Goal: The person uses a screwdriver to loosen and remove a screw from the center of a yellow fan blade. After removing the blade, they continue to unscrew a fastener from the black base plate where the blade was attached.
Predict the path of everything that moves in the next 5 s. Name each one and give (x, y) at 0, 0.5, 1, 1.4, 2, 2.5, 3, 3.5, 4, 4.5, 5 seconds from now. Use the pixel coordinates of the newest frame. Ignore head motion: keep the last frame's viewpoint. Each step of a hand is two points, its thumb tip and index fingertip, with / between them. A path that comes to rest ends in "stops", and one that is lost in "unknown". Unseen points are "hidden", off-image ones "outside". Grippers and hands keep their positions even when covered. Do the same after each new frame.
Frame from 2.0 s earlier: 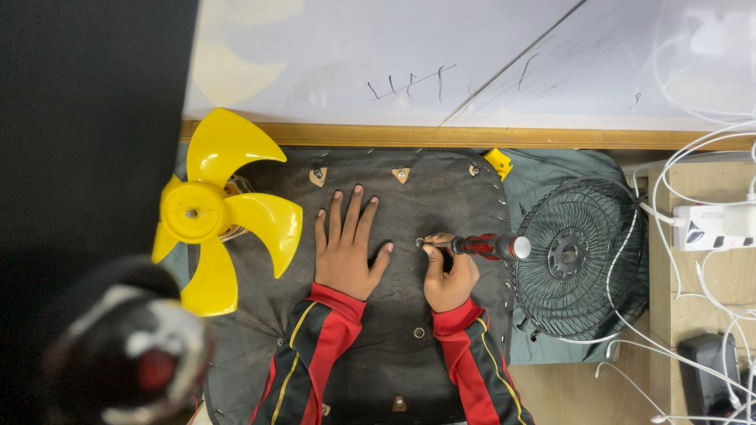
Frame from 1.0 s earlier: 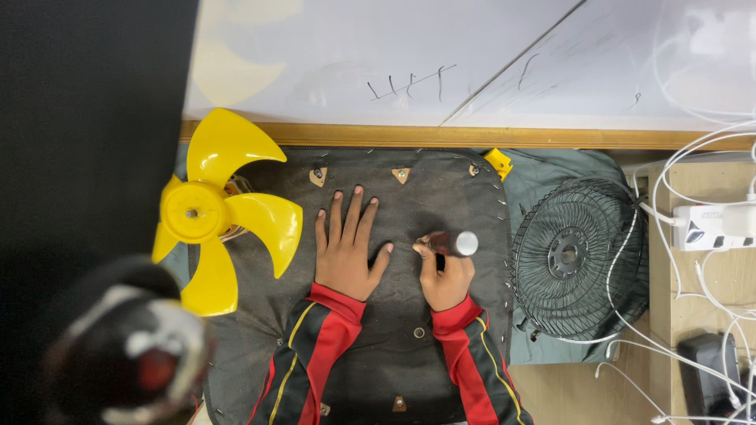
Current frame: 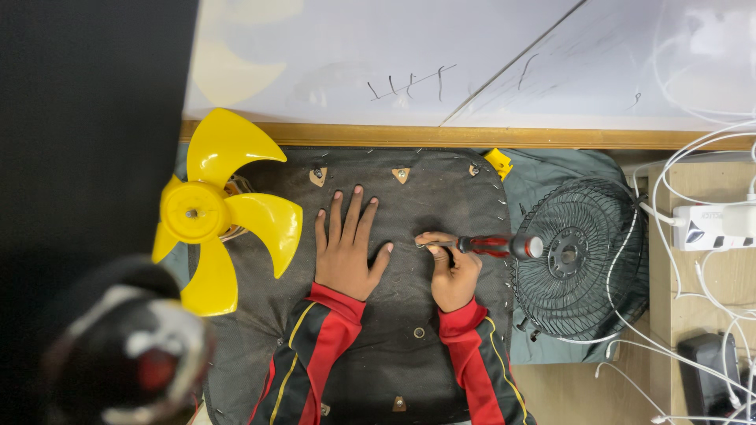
red and black screwdriver: (482, 246) (449, 241) (437, 236) (442, 248) (443, 233) (475, 239) (439, 263) (503, 251) (490, 281) (494, 278) (497, 279)
left hand: (389, 245)/(372, 200) (389, 244)/(372, 201) (389, 244)/(372, 201) (389, 244)/(371, 201) (389, 244)/(371, 201) (389, 245)/(371, 201) (387, 245)/(371, 203) (401, 262)/(404, 231) (416, 253)/(418, 236) (419, 248)/(415, 235) (419, 248)/(416, 237)
right hand: (433, 241)/(426, 239) (418, 244)/(424, 240) (418, 246)/(425, 239) (431, 247)/(421, 240) (427, 242)/(421, 237) (424, 242)/(430, 241) (427, 253)/(427, 250) (444, 256)/(453, 251) (434, 256)/(446, 256) stops

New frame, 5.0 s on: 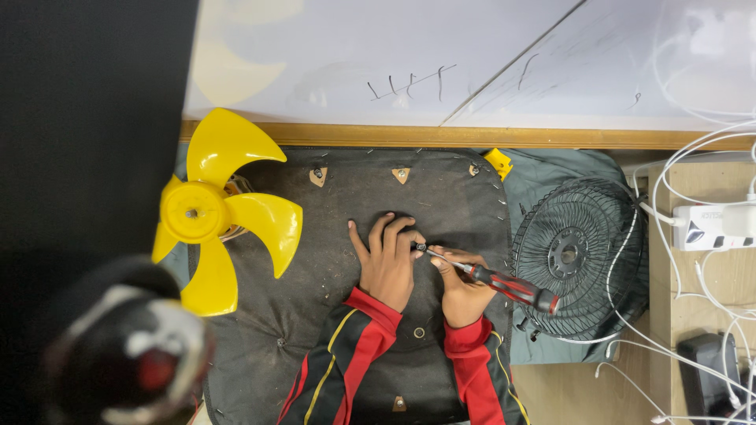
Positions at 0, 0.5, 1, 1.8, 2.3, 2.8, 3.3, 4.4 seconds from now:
red and black screwdriver: (496, 280) (500, 275) (450, 262) (432, 254) (432, 252) (426, 254) (428, 259) (510, 259)
small dark screw: (418, 247) (387, 244) (377, 245) (382, 248) (382, 248) hidden hidden (413, 243)
left hand: (419, 248)/(415, 238) (388, 242)/(389, 237) (375, 249)/(375, 235) (381, 250)/(382, 239) (381, 249)/(382, 239) (385, 254)/(381, 244) (393, 260)/(389, 248) (408, 247)/(413, 247)
right hand: (435, 259)/(448, 258) (439, 256)/(450, 254) (413, 247)/(425, 242) (414, 252)/(428, 236) (419, 250)/(425, 239) (414, 251)/(422, 238) (422, 250)/(418, 241) (466, 252)/(476, 246)

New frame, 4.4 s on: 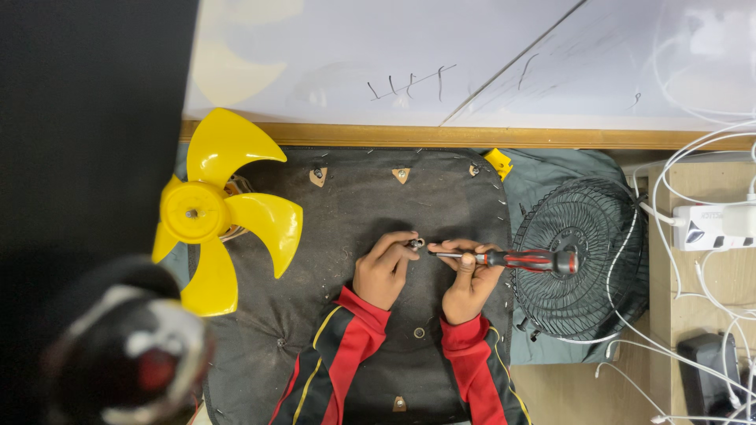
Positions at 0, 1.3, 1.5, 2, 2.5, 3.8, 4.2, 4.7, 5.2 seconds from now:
red and black screwdriver: (510, 259) (455, 283) (459, 290) (456, 282) (462, 292) (502, 284) (496, 298) (481, 305) (463, 315)
left hand: (408, 247)/(413, 247) (412, 252)/(425, 243) (412, 251)/(415, 216) (405, 249)/(394, 205) (406, 250)/(395, 206) (421, 254)/(422, 245) stops
right hand: (467, 252)/(477, 246) (476, 297)/(475, 287) (476, 302)/(477, 291) (479, 300)/(481, 291) (478, 302)/(480, 292) (447, 262)/(456, 260) (446, 267)/(453, 266) (440, 269)/(447, 269) (429, 269)/(437, 272)

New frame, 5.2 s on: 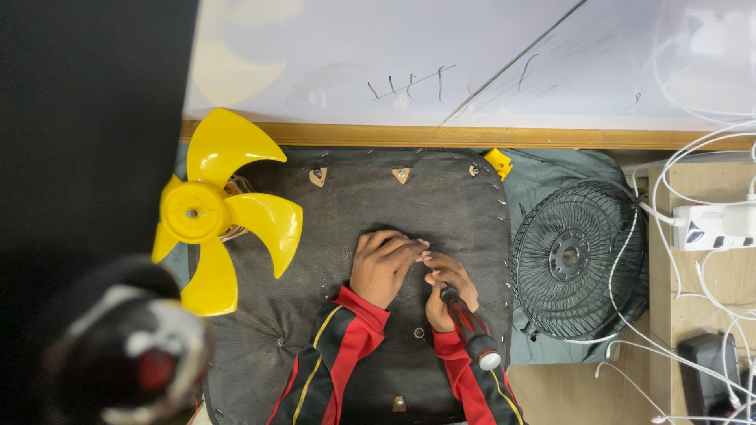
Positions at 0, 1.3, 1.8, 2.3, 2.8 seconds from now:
red and black screwdriver: (463, 316) (461, 314) (456, 307) (452, 292) (456, 304)
right hand: (430, 270)/(438, 273) (418, 264)/(439, 269) (416, 261)/(434, 264) (436, 277)/(424, 257) (437, 271)/(429, 264)

